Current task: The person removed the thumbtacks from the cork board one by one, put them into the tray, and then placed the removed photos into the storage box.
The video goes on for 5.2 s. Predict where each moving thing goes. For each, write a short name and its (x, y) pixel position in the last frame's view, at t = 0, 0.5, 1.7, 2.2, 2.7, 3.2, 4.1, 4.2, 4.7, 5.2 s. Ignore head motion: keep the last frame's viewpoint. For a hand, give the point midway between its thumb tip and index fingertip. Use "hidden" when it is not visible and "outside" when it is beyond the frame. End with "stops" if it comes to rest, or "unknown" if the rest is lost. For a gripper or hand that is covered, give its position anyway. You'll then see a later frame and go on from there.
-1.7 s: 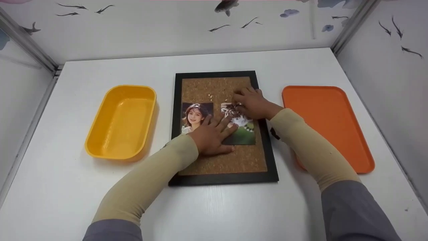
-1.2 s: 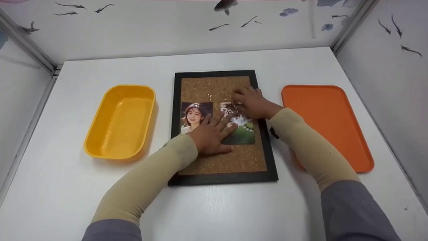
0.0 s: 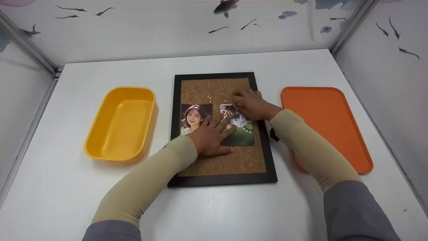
small metal thumbtack: (236, 105) (238, 105) (262, 112) (289, 115) (307, 118) (322, 122) (321, 124) stops
right hand: (239, 109) (242, 110) (264, 118) (290, 120) (309, 123) (323, 125) (322, 126) (322, 126) (322, 129) (323, 130)

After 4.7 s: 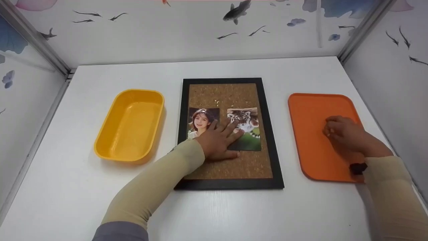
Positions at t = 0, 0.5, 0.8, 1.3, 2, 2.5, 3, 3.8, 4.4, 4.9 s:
right hand: (330, 136) (331, 137) (330, 136) (328, 133) (315, 129) (302, 125) (284, 123) (259, 123) (257, 119) (255, 115)

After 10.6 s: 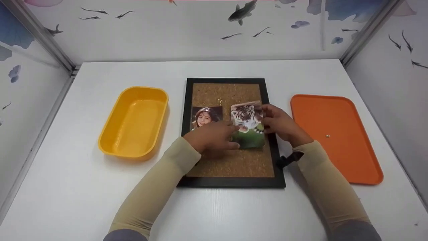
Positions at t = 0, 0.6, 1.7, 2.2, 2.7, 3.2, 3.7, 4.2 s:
tiger cub photo: (247, 125) (248, 124) (250, 123) (249, 120) (248, 118) (246, 117) (245, 116) (242, 113)
left hand: (243, 138) (196, 134) (124, 135) (126, 137) (125, 135) (129, 139) (132, 137) unknown
right hand: (258, 114) (260, 113) (261, 113) (261, 109) (261, 107) (257, 106) (257, 105) (254, 103)

